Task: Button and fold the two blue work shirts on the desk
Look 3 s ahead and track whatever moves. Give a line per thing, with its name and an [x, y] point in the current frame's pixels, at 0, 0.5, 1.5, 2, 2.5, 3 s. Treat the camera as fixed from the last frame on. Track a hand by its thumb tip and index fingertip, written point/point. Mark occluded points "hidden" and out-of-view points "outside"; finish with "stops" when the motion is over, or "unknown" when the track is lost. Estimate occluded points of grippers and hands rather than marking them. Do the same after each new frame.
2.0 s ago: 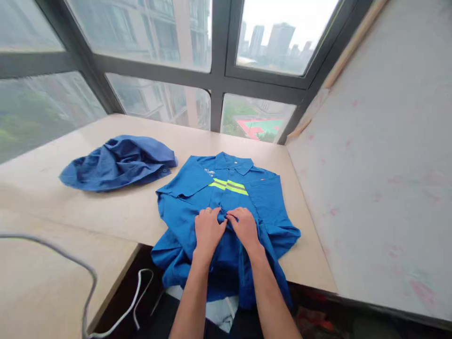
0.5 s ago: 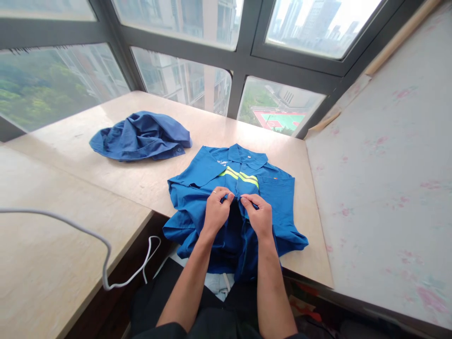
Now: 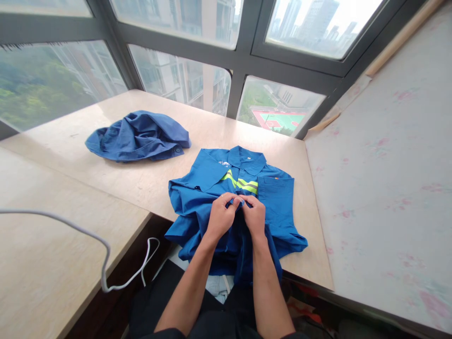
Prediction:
bright blue work shirt with yellow reflective stripes: [237, 205] [234, 207] [234, 206] [231, 208] [230, 211] [226, 212]
left hand: [238, 198]/[243, 202] [208, 191]/[206, 201] [229, 197]/[235, 195] [230, 195]/[236, 195] [205, 191]/[208, 197] [222, 202]/[222, 193]
right hand: [240, 198]/[237, 198] [268, 197]/[267, 197] [237, 197]/[234, 196] [241, 199]/[238, 198] [266, 197]/[265, 198] [232, 197]/[223, 190]

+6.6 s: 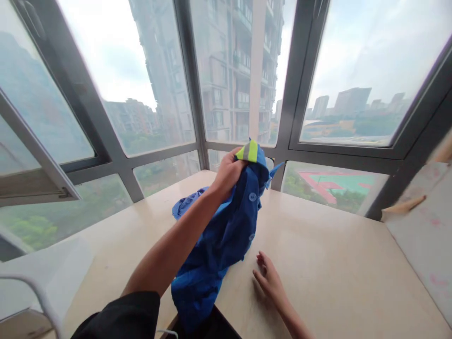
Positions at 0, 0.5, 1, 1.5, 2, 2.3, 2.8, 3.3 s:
bright blue work shirt with yellow reflective stripes: hidden [224, 249] [224, 259] [203, 162] [210, 211] [209, 212] [201, 208] [203, 208]
right hand: [255, 270]/[256, 252] [262, 274]/[260, 276] [262, 278]/[257, 273] [260, 277]/[257, 270] [260, 276]/[257, 270] [261, 276]/[257, 271] [261, 275]/[255, 269] [277, 257]/[277, 253]

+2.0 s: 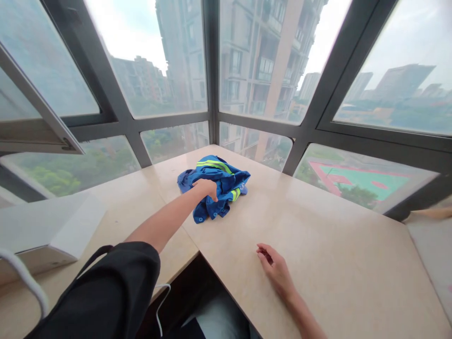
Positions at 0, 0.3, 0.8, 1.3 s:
bright blue work shirt with yellow reflective stripes: [218, 185] [215, 186] [207, 180] [210, 182]
left hand: [227, 197]/[220, 187] [236, 194]/[240, 180] [220, 188]/[213, 178] [253, 205]/[251, 198]
right hand: [260, 253]/[257, 247] [260, 253]/[257, 247] [260, 252]/[256, 246] [281, 240]/[281, 236]

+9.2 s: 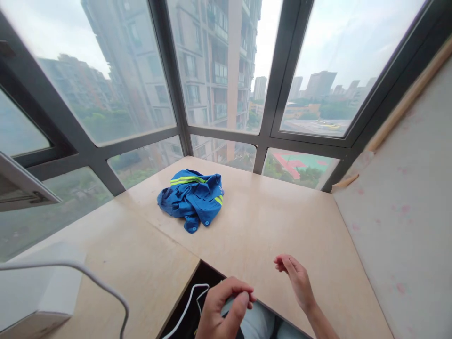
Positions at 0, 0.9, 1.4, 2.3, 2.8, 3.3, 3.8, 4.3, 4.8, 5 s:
bright blue work shirt with yellow reflective stripes: [194, 197] [195, 195] [210, 196] [213, 211] [249, 220] [307, 235] [278, 237] [281, 240] [297, 235] [297, 240]
right hand: [283, 256]/[276, 260] [278, 264]/[273, 270] [274, 265]/[270, 272] [236, 226]/[236, 220] unknown

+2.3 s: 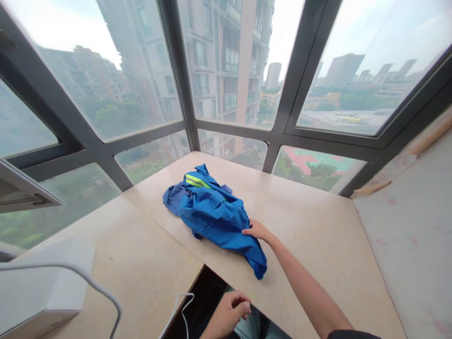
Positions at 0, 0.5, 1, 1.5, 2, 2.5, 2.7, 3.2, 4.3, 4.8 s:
bright blue work shirt with yellow reflective stripes: [218, 217] [258, 233] [330, 263] [291, 258] [293, 258] [317, 263] [317, 269] [306, 270] [303, 221] [306, 223]
left hand: [249, 305]/[251, 305] [229, 264]/[226, 252] [276, 278]/[267, 251] [270, 258]/[259, 239] [279, 265]/[287, 264] [227, 249]/[235, 242] [245, 250]/[254, 238] [286, 248]/[292, 236] [271, 209]/[262, 199] [259, 221]/[257, 221]

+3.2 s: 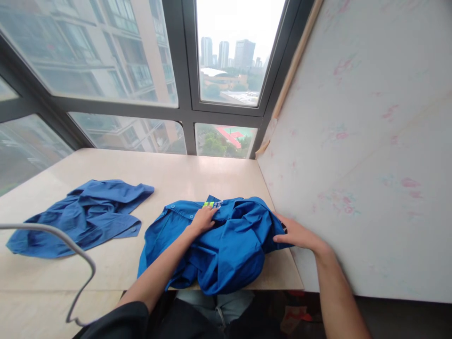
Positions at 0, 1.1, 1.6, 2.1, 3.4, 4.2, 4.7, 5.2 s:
bright blue work shirt with yellow reflective stripes: [215, 241] [217, 195] [218, 197] [213, 206] [203, 227] [205, 232] [202, 248] [205, 244]
left hand: [214, 222]/[218, 210] [192, 194]/[184, 187] [183, 211]/[182, 212] [145, 189]/[143, 198] [139, 259]/[144, 246] [163, 217]/[163, 215] [180, 217]/[181, 222] [173, 203]/[171, 197]
right hand: [273, 237]/[264, 215] [242, 192]/[247, 181] [249, 210]/[254, 214] [269, 195]/[265, 198] [263, 233]/[260, 234] [254, 207]/[254, 210] [215, 244]/[208, 235] [216, 219]/[213, 210]

